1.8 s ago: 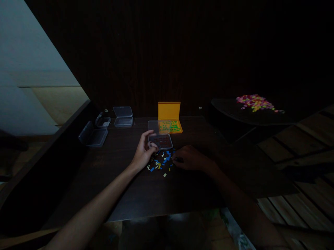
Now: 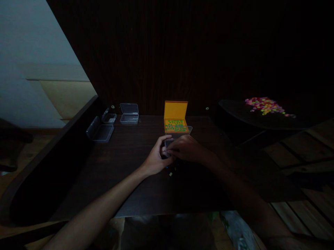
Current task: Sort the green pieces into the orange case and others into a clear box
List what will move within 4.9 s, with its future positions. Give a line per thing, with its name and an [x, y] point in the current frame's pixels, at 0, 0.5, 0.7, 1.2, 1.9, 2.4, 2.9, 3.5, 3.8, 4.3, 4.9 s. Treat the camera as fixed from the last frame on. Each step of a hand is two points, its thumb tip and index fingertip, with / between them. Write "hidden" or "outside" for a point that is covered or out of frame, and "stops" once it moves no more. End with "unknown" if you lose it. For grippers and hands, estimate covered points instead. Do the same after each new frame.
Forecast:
clear plastic box with hinged lid: [175, 142] [175, 143] [175, 143] [172, 140] [170, 138] [169, 137] [172, 140] [172, 139] [174, 142] stops
left hand: [177, 159]/[172, 138] [176, 157]/[170, 137] [176, 158]/[171, 137] [174, 154]/[169, 135] [170, 149]/[164, 131] [170, 149]/[164, 131] [173, 152]/[167, 133] [174, 152]/[167, 133] [176, 156]/[170, 136] [178, 158]/[172, 137] [180, 158]/[173, 138]
right hand: [169, 152]/[167, 152] [171, 151]/[171, 152] [171, 152]/[169, 152] [176, 150]/[173, 151] [167, 171]/[164, 172] [178, 154]/[178, 151] [180, 145]/[180, 142] [181, 144]/[180, 143] [178, 144]/[177, 145] [176, 150]/[175, 151] [176, 150]/[176, 152]

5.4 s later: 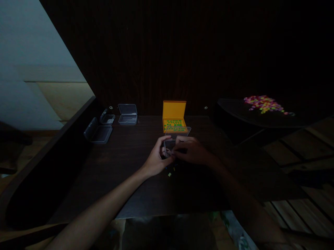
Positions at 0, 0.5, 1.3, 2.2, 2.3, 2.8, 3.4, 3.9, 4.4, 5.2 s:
right hand: [173, 153]/[173, 154] [181, 158]/[174, 156] [176, 161]/[172, 158] [176, 160]/[174, 159] [177, 160]/[174, 159] [176, 160]/[174, 160] [174, 154]/[171, 154] stops

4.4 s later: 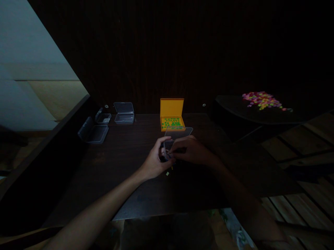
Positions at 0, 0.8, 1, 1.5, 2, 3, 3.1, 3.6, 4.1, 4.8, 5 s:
right hand: [171, 155]/[170, 155] [171, 154]/[170, 153] [171, 154]/[170, 153] [171, 155]/[171, 154] [171, 155]/[171, 154] [172, 156]/[171, 156] [172, 156]/[171, 156] [173, 157]/[172, 156] [172, 155]/[171, 156] [178, 154]/[170, 154] [178, 153]/[171, 152]

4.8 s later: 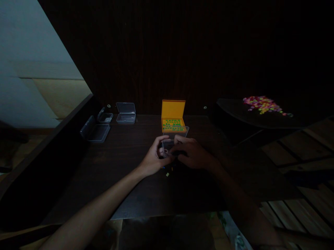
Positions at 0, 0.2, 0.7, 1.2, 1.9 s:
clear plastic box with hinged lid: [173, 142] [172, 142] [169, 139] stops
left hand: [175, 159]/[169, 138] [175, 158]/[168, 137] [169, 152]/[163, 133] stops
right hand: [178, 156]/[170, 155] [178, 155]/[172, 153] [186, 142]/[181, 143] [167, 155]/[166, 137] [170, 154]/[169, 136]

